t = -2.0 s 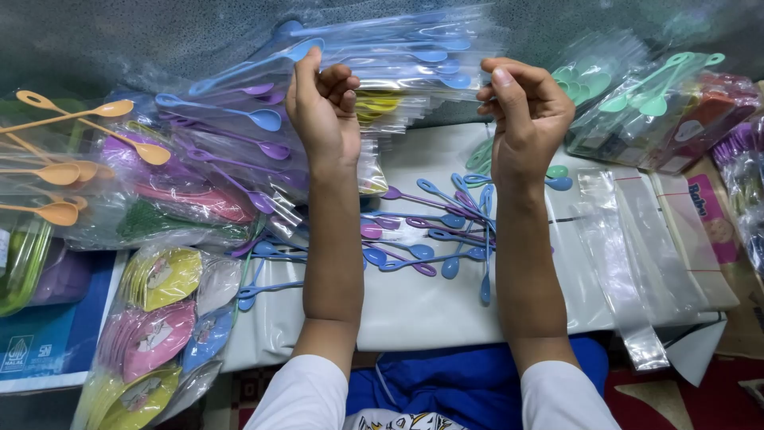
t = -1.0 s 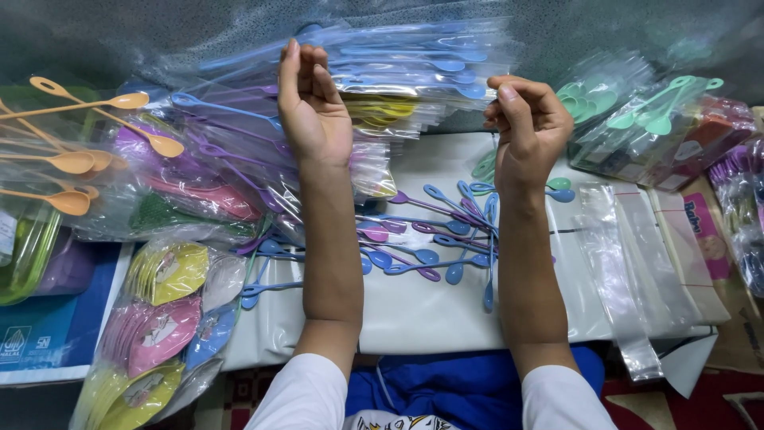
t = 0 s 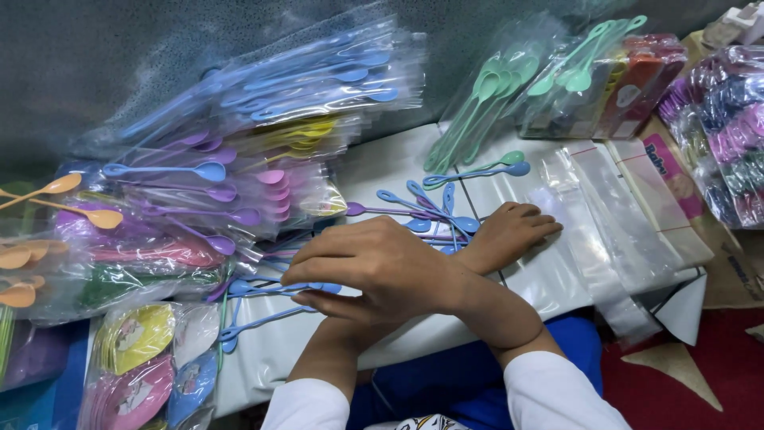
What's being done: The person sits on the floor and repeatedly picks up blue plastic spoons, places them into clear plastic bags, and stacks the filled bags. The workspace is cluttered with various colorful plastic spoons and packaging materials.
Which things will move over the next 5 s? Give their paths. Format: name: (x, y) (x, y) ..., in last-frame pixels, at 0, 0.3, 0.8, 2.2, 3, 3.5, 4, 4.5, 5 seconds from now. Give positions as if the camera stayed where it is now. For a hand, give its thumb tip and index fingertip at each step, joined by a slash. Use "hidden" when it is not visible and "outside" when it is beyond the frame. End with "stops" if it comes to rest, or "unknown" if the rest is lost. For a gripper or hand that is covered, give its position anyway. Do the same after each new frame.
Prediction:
clear plastic bag: (587, 251) (587, 251) (587, 251) (372, 133) (301, 149) (308, 256) (302, 268) (299, 271) (298, 285)
blue plastic spoon: (466, 243) (466, 243) (466, 243) (466, 243) (466, 243) (466, 243) (466, 237) (467, 230) (468, 222)
left hand: (543, 240)/(560, 226) (544, 239)/(554, 214) (516, 232)/(530, 230) (388, 109)/(392, 86) (385, 112)/(391, 103) (390, 226)/(384, 225) (390, 267)/(384, 263) (388, 269)/(387, 265) (379, 267)/(379, 259)
right hand: (295, 297)/(286, 284) (298, 287)/(287, 272) (304, 284)/(291, 269) (343, 210)/(348, 207) (404, 110)/(408, 110) (430, 223)/(441, 211) (463, 248)/(471, 240) (472, 246)/(477, 243) (498, 240)/(504, 222)

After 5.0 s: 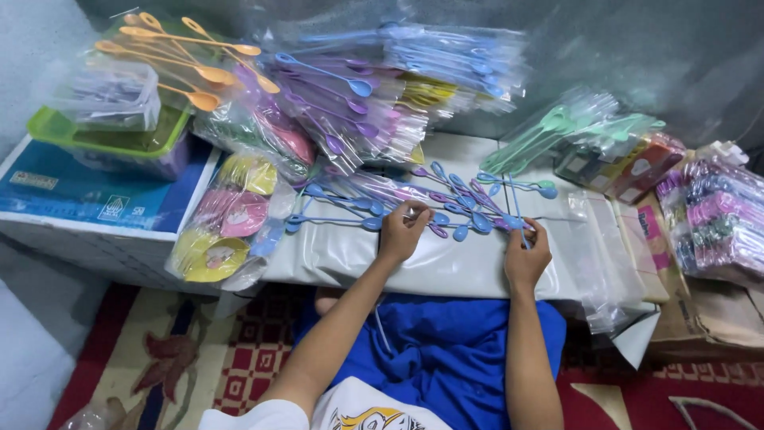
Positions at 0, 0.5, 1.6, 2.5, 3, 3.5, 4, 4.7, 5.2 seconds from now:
clear plastic bag: (376, 195) (384, 189) (379, 181) (379, 182) (385, 185) (389, 188) (400, 187) (387, 177) (389, 180)
blue plastic spoon: (498, 213) (527, 207) (487, 215) (487, 218) (470, 214) (455, 203) (413, 182) (388, 174) (386, 177)
left hand: (429, 213)/(429, 209) (454, 200)/(448, 199) (448, 178)/(447, 183) (446, 178)/(445, 184) (474, 208)/(466, 206) (473, 206)/(462, 204) (481, 208)/(477, 205) (453, 181)/(457, 175) (445, 186)/(450, 185)
right hand: (517, 231)/(525, 220) (533, 225)/(535, 222) (516, 226)/(512, 228) (516, 227)/(512, 228) (493, 229)/(495, 227) (496, 223)/(499, 217) (472, 217)/(478, 200) (471, 193)/(493, 154) (459, 202)/(468, 157)

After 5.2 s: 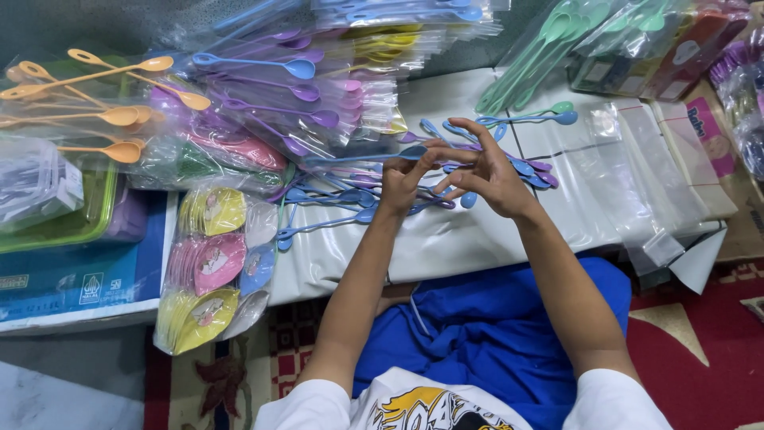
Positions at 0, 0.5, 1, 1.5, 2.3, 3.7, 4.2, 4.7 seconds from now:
clear plastic bag: (372, 158) (397, 154) outside (253, 65) (253, 65) hidden hidden hidden
blue plastic spoon: (368, 158) (397, 154) (369, 2) (253, 61) (253, 61) hidden hidden hidden
left hand: (433, 157)/(439, 153) (451, 174)/(450, 176) (449, 163)/(449, 153) (444, 169)/(444, 148) (440, 163)/(442, 157) (437, 163)/(437, 157) stops
right hand: (449, 183)/(449, 121) (445, 166)/(445, 153) (419, 26)/(432, 1) outside (442, 210)/(439, 188) unknown

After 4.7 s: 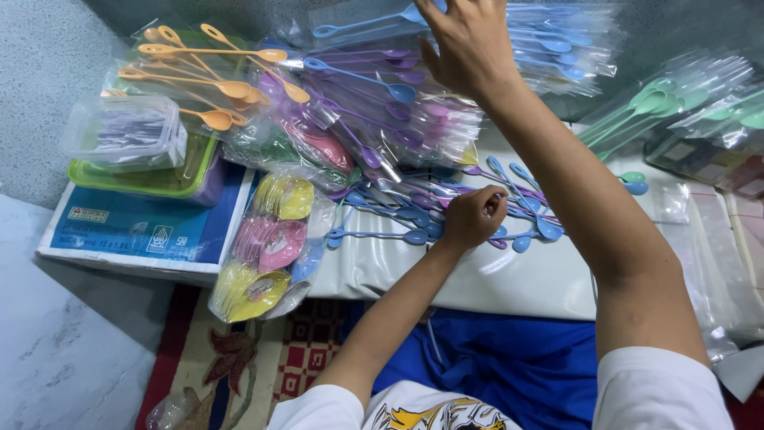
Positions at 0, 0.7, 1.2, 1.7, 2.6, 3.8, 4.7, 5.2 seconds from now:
clear plastic bag: hidden (695, 267) (695, 267) (703, 277) (566, 99) (524, 115) (545, 131) (540, 134)
blue plastic spoon: (524, 196) (524, 196) (524, 196) (524, 196) (524, 196) (578, 147) (738, 72) (724, 72)
left hand: (502, 201)/(505, 197) (506, 199)/(509, 195) (504, 200)/(509, 196) (506, 199)/(511, 196) (553, 102)/(551, 92) (535, 110)/(528, 91) (561, 128)/(564, 122) (565, 128)/(568, 120)

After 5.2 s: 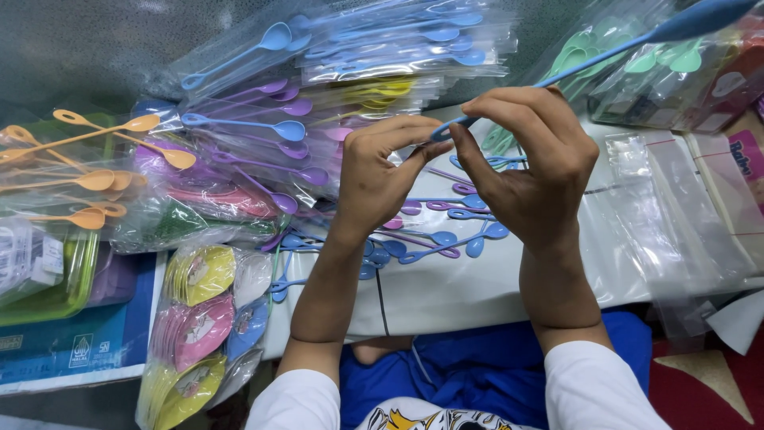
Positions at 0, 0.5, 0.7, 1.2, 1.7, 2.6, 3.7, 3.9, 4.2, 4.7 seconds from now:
clear plastic bag: (400, 177) (397, 180) (392, 180) (387, 186) (403, 186) (404, 179) (390, 119) (384, 99) (446, 18) (380, 3)
blue plastic spoon: (585, 64) (513, 68) (516, 82) (469, 113) (405, 184) hidden (376, 119) (375, 98) (437, 15) outside
left hand: (452, 143)/(453, 132) (447, 144)/(444, 144) (443, 140)/(442, 137) (440, 148)/(441, 145) (444, 158)/(419, 115) (449, 168)/(437, 154) (374, 118)/(373, 117) (377, 104)/(372, 85) (475, 162)/(483, 157) (508, 245)/(512, 244)
right hand: (454, 115)/(469, 110) (446, 129)/(429, 123) (497, 104)/(512, 78) (545, 90)/(555, 47) (438, 137)/(430, 126) (428, 192)/(422, 173) (440, 123)/(466, 71) (453, 96)/(454, 87) (544, 13)/(545, 6) (504, 8)/outside

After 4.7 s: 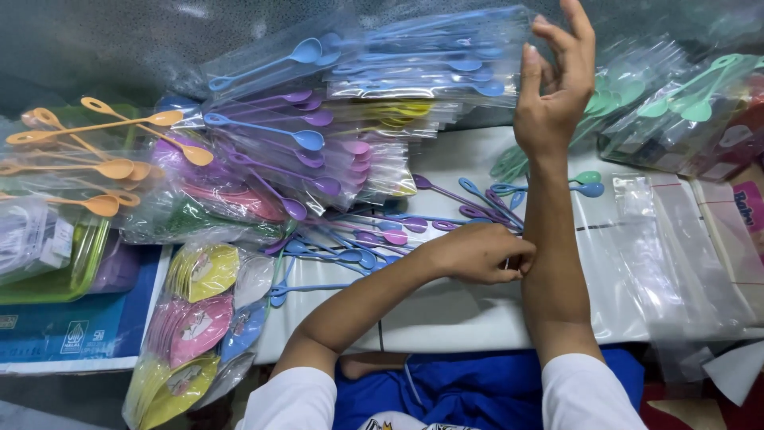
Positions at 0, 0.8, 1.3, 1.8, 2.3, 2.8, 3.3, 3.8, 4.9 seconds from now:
clear plastic bag: (651, 263) (651, 263) (651, 263) (660, 278) (508, 194) (406, 166) (388, 150) (375, 186) (415, 175)
blue plastic spoon: (495, 205) (495, 205) (495, 205) (495, 205) (495, 205) (495, 205) (484, 230) (496, 213) (627, 160)
left hand: (514, 274)/(518, 273) (473, 244)/(484, 233) (471, 220)/(476, 227) (470, 213)/(479, 214) (520, 195)/(523, 160) (464, 149)/(445, 121) (442, 138)/(426, 131) (472, 174)/(445, 176) (464, 165)/(444, 136)
right hand: (531, 48)/(539, 22) (482, 130)/(482, 117) (615, 257)/(622, 235) (629, 243)/(627, 236) (531, 172)/(540, 166) (507, 246)/(515, 233) (509, 242)/(512, 235) (479, 227)/(477, 213) (745, 181)/(750, 146)

